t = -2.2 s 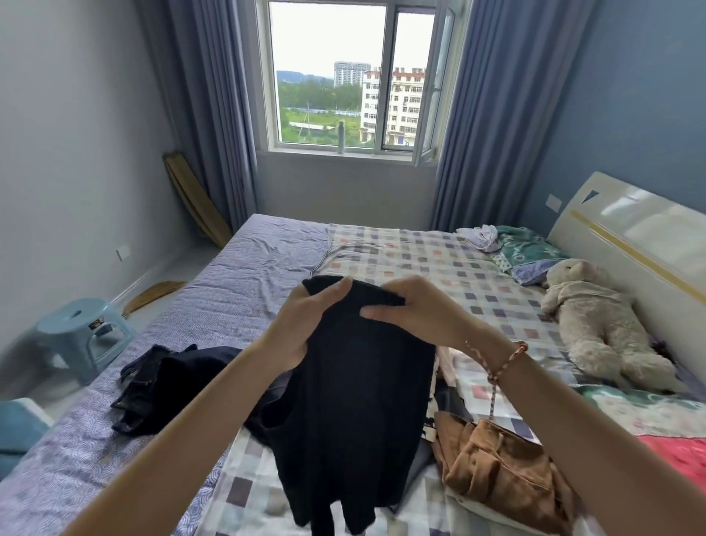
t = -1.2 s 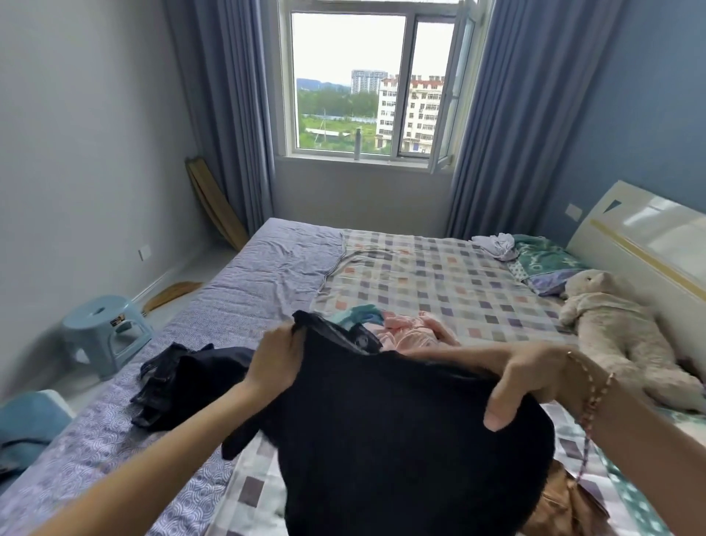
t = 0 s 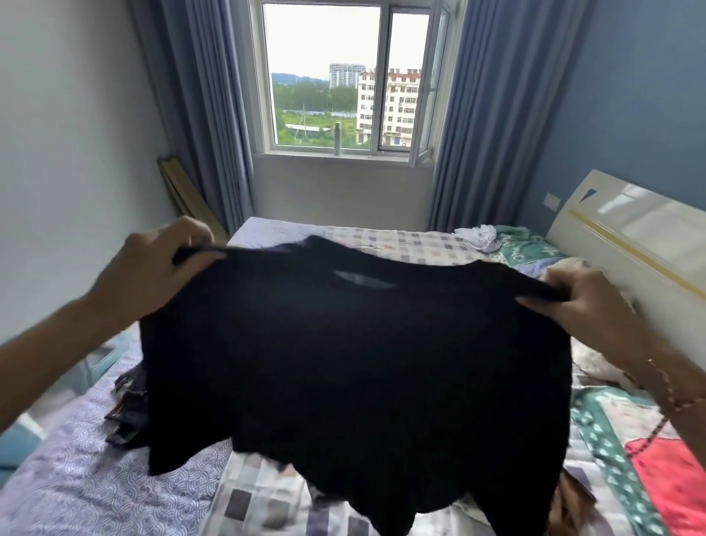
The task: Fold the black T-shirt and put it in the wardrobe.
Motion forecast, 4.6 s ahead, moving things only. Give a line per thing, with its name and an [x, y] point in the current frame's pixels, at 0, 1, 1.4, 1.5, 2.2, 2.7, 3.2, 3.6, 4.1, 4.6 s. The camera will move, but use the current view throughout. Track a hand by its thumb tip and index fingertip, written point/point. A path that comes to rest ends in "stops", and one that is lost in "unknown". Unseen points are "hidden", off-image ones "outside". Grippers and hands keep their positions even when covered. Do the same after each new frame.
black T-shirt: [364, 370] [311, 266] [323, 458] [325, 485] [327, 513] [333, 477] [332, 476] [318, 463] [314, 457] [339, 404]
left hand: [220, 235]/[212, 233] [160, 158]/[169, 165] [168, 517]/[177, 534] outside [221, 454]/[227, 456] [242, 530]/[231, 532] [240, 535]/outside [240, 522]/[239, 527] [234, 510]/[231, 523] [191, 356]/[201, 361]
right hand: [509, 304]/[542, 310] [447, 216]/[458, 213] outside outside [435, 471]/[432, 467] outside/[440, 532] [430, 521]/[437, 524] [424, 476]/[428, 479] [408, 453]/[409, 446] [476, 349]/[482, 350]

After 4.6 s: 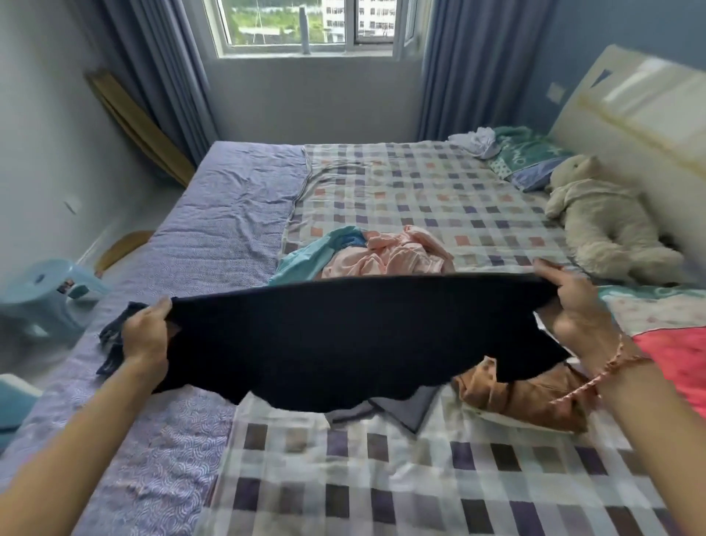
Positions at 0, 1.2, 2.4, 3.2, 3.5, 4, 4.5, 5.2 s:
black T-shirt: [359, 337] [383, 328] [380, 447] [255, 427] [254, 438] [249, 434] [301, 380] [347, 323]
left hand: [170, 301]/[184, 305] [154, 256]/[158, 268] [361, 322]/[367, 333] [279, 295]/[284, 308] [258, 304]/[265, 303] [241, 337]/[263, 323] [199, 302]/[199, 303] [254, 263]/[253, 261]
right hand: [519, 257]/[525, 259] [621, 270]/[625, 272] [383, 348]/[359, 327] [300, 441]/[308, 385] [285, 421]/[282, 370] [308, 479]/[321, 450] [390, 306]/[402, 304] [450, 275]/[452, 270]

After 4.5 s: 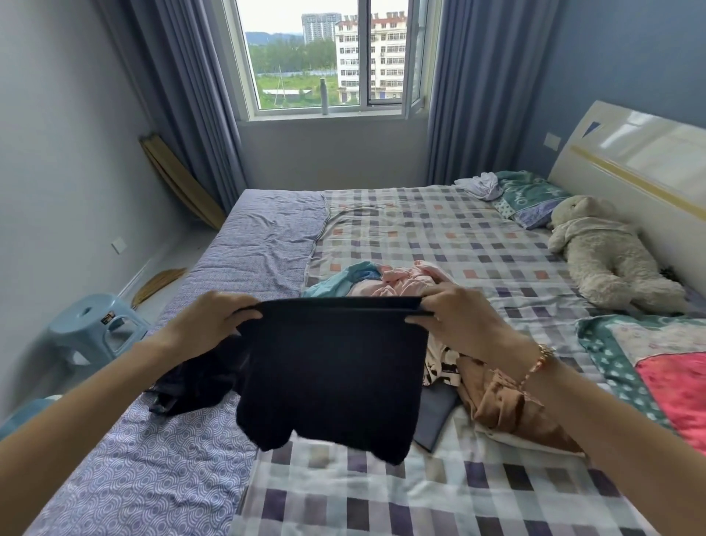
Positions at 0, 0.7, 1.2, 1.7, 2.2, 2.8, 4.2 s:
black T-shirt: [334, 374] [368, 333] [383, 517] [381, 512] [386, 497] [384, 504] outside
left hand: [259, 314]/[258, 315] [297, 286]/[296, 285] outside [332, 473]/[299, 454] [315, 446]/[312, 460] [322, 457]/[322, 466] [335, 534]/[343, 533]
right hand: [400, 315]/[410, 316] [447, 294]/[449, 291] outside [425, 496]/[429, 476] [353, 472]/[346, 462] [353, 457]/[347, 456] outside/[426, 526]

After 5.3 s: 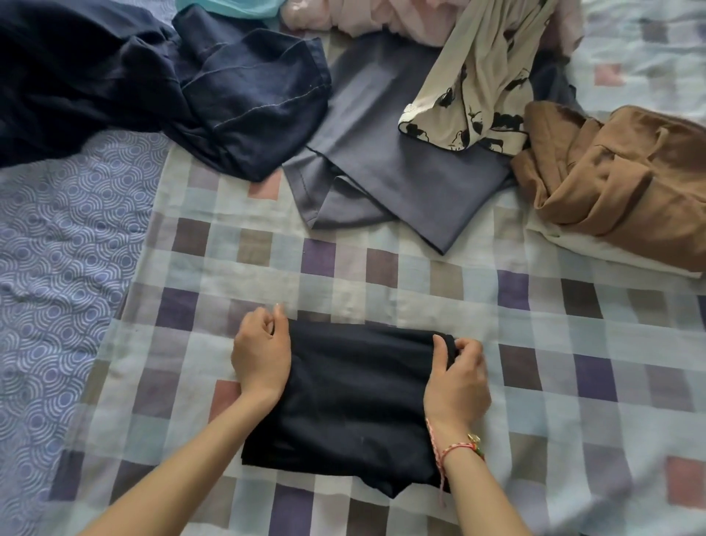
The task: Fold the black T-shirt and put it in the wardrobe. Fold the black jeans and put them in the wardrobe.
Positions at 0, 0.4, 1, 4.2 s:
black T-shirt: [353, 403] [363, 407] [683, 174] hidden
black jeans: [121, 83] [121, 83] [121, 83] [192, 263]
left hand: [275, 301]/[276, 334] [337, 383]/[322, 365] [626, 118]/[586, 118] [142, 325]/[152, 321]
right hand: [438, 336]/[452, 348] [414, 396]/[419, 363] outside [127, 195]/[159, 175]

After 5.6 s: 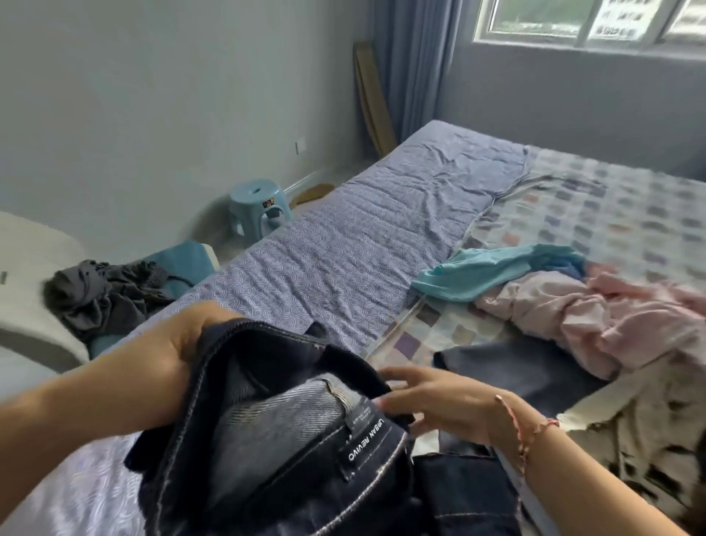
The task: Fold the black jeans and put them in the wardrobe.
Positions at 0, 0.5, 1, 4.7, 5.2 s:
black jeans: [298, 453] outside hidden hidden hidden

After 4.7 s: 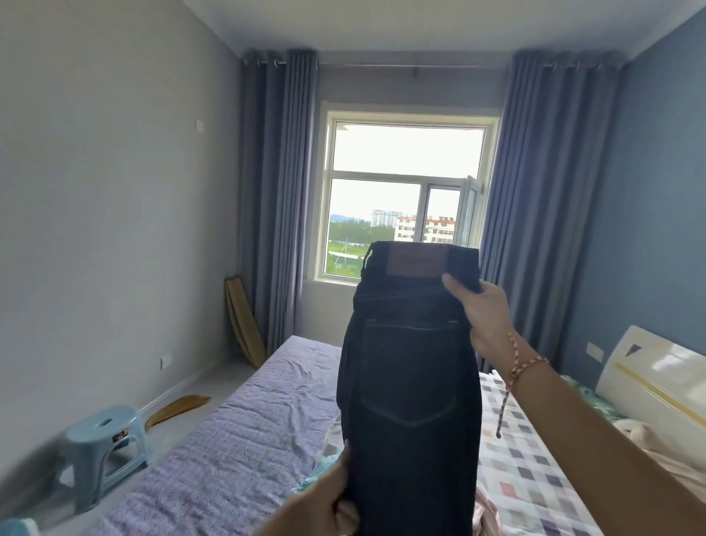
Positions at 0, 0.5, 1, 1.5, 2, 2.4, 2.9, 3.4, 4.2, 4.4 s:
black jeans: [410, 398] [397, 363] [346, 360] [312, 346] [280, 310] [302, 371] outside outside outside outside
right hand: [442, 278]/[446, 272] [500, 255]/[503, 253] [429, 229]/[432, 231] [402, 212]/[403, 218] [365, 199]/[360, 208] [357, 350]/[344, 355] outside outside outside outside

